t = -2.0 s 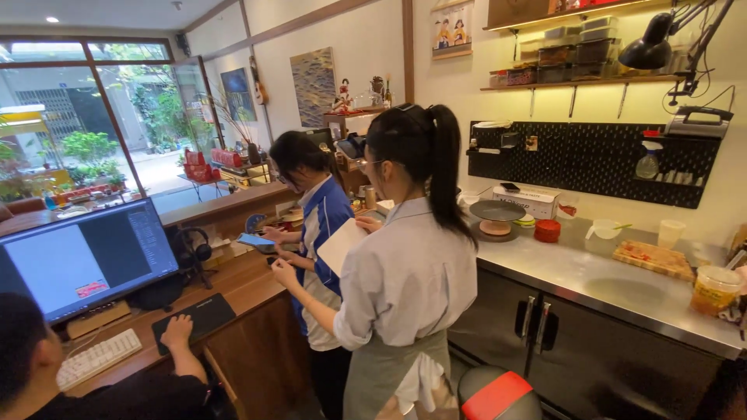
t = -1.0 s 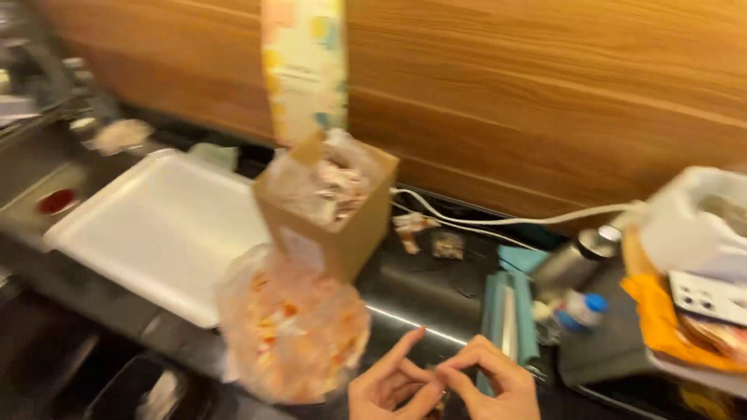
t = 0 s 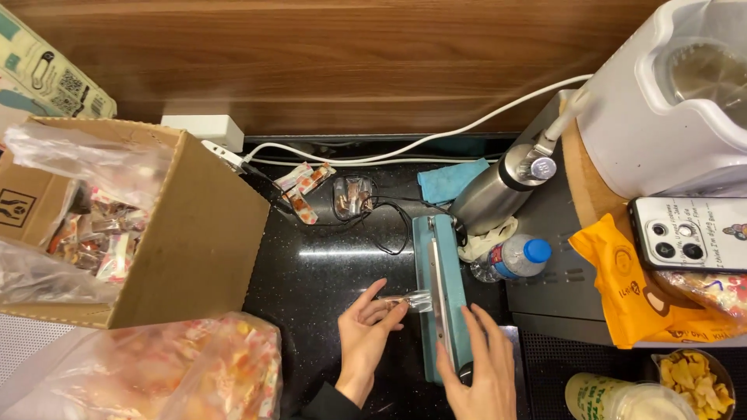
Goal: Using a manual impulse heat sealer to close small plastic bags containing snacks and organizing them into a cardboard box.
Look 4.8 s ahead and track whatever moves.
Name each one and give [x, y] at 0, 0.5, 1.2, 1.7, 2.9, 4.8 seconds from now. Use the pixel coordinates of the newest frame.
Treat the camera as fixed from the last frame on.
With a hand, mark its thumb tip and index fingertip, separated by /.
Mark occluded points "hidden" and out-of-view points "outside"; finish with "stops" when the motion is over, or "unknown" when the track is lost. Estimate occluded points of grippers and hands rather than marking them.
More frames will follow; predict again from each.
teal impulse heat sealer: [442, 297] [441, 297] [441, 297] [441, 295] [436, 310] [427, 305]
small clear snack packet: [407, 302] [421, 300] [421, 298] [421, 297] [393, 299] hidden
left hand: [406, 305]/[387, 278] [430, 302]/[410, 276] [432, 299]/[412, 274] [431, 297]/[412, 274] [386, 303]/[375, 274] unknown
right hand: [442, 346]/[461, 307] [453, 353]/[459, 309] [452, 351]/[456, 314] [450, 350]/[455, 314] [447, 335]/[453, 302] [289, 219]/[307, 199]

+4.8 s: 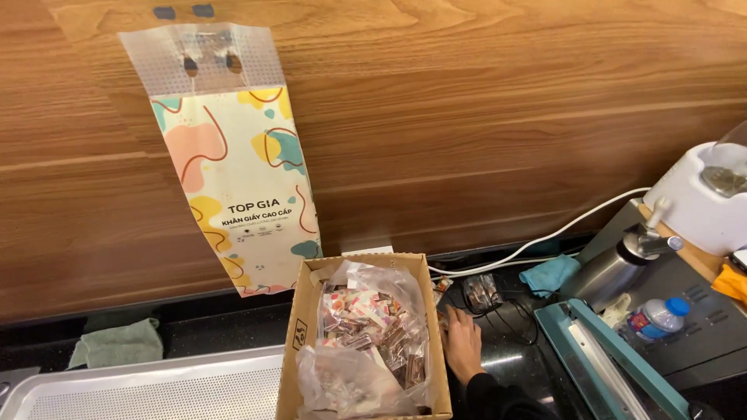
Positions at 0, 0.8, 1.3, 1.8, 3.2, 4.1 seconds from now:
orange-patterned snack packet: [445, 317] [525, 368] outside outside outside [585, 383]
right hand: [440, 323]/[448, 303] [546, 371]/[536, 363] outside/[661, 405] outside [698, 415]/[690, 415] [647, 412]/[636, 375]

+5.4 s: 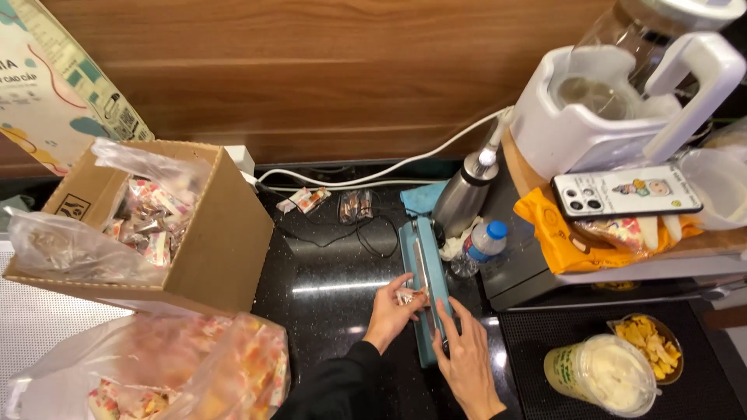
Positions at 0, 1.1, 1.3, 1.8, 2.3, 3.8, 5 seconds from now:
orange-patterned snack packet: [409, 297] [400, 291] [394, 288] [347, 271] [274, 269] [191, 230] hidden
small clear snack packet: hidden hidden hidden hidden hidden [368, 204] [431, 348]
left hand: [426, 296]/[415, 273] [407, 294]/[394, 273] [402, 294]/[385, 267] [349, 296]/[313, 244] [245, 296]/[206, 244] [194, 339]/[208, 326] [434, 370]/[432, 330]
right hand: [438, 332]/[436, 300] [439, 325]/[440, 294] [434, 308]/[438, 274] [380, 316]/[369, 286] [273, 269]/[278, 262] [367, 205]/[381, 206] [440, 336]/[438, 338]

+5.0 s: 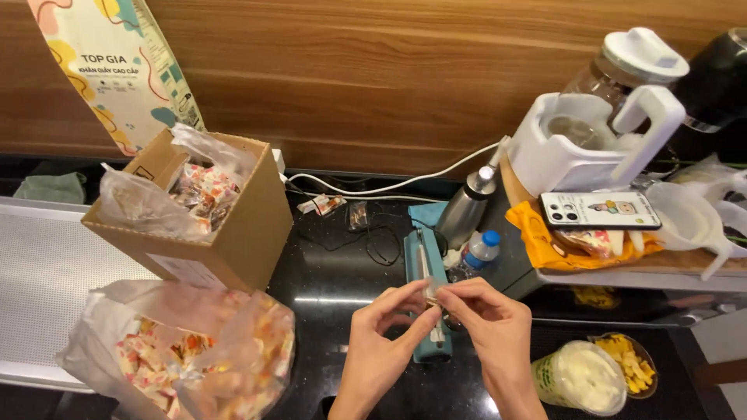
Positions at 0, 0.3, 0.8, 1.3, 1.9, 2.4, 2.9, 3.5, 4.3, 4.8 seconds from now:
teal impulse heat sealer: [427, 280] [427, 280] [427, 280] [427, 280] [427, 280] [427, 280] [427, 280] [434, 291] [432, 295] [428, 292]
small clear snack packet: [434, 299] [454, 319] [409, 297] [373, 307] [336, 282] [394, 290] [433, 318] [412, 299] stops
left hand: [436, 309]/[436, 284] [449, 321]/[453, 316] [421, 309]/[420, 287] [376, 295]/[381, 298] [341, 291]/[343, 276] [393, 281]/[395, 282] [438, 303]/[442, 297] [418, 295]/[397, 275] [427, 292]/[407, 271] [424, 291]/[412, 277]
right hand: [441, 293]/[440, 294] [469, 299]/[457, 301] [427, 292]/[422, 287] [394, 285]/[390, 282] [355, 293]/[363, 283] [409, 279]/[405, 278] [446, 295]/[443, 293] [437, 326]/[444, 297] [438, 332]/[441, 320] [437, 334]/[440, 316]

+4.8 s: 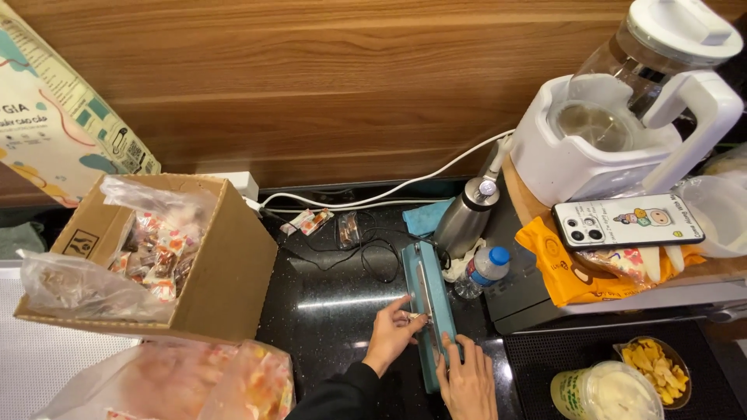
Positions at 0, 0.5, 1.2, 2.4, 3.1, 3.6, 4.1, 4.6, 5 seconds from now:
small clear snack packet: [412, 318] [409, 320] [408, 321] [375, 309] [275, 306] [166, 314] [84, 289] hidden hidden
left hand: [425, 316]/[411, 297] [415, 319]/[417, 314] [410, 319]/[412, 313] [368, 323]/[365, 300] [273, 331]/[272, 304] [164, 343]/[165, 312] [110, 329]/[107, 288] [240, 316]/[208, 295] [225, 325]/[207, 305]
right hand: [444, 359]/[445, 339] [441, 357]/[443, 339] [442, 353]/[444, 335] [411, 318]/[409, 297] [299, 318]/[294, 290] [196, 310]/[191, 304] [95, 259]/[83, 260] [300, 189]/[302, 199] [352, 237]/[369, 236]

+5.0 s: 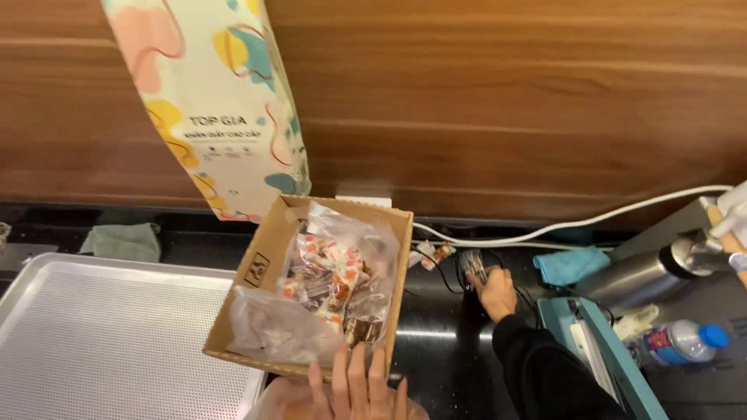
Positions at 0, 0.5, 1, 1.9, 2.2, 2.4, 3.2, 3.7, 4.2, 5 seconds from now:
teal impulse heat sealer: [589, 356] [589, 356] [589, 356] [589, 356] [589, 356] [589, 356] [589, 356] [589, 356] [589, 356] [608, 389]
small clear snack packet: [475, 271] [481, 263] outside outside outside outside outside outside outside outside
left hand: [402, 380]/[379, 352] [403, 381]/[370, 346] [543, 401]/[558, 390] outside outside outside outside outside outside outside/[580, 381]
right hand: [470, 275]/[485, 275] [488, 269]/[488, 272] outside outside [716, 417]/[703, 411] outside outside outside outside outside/[663, 397]

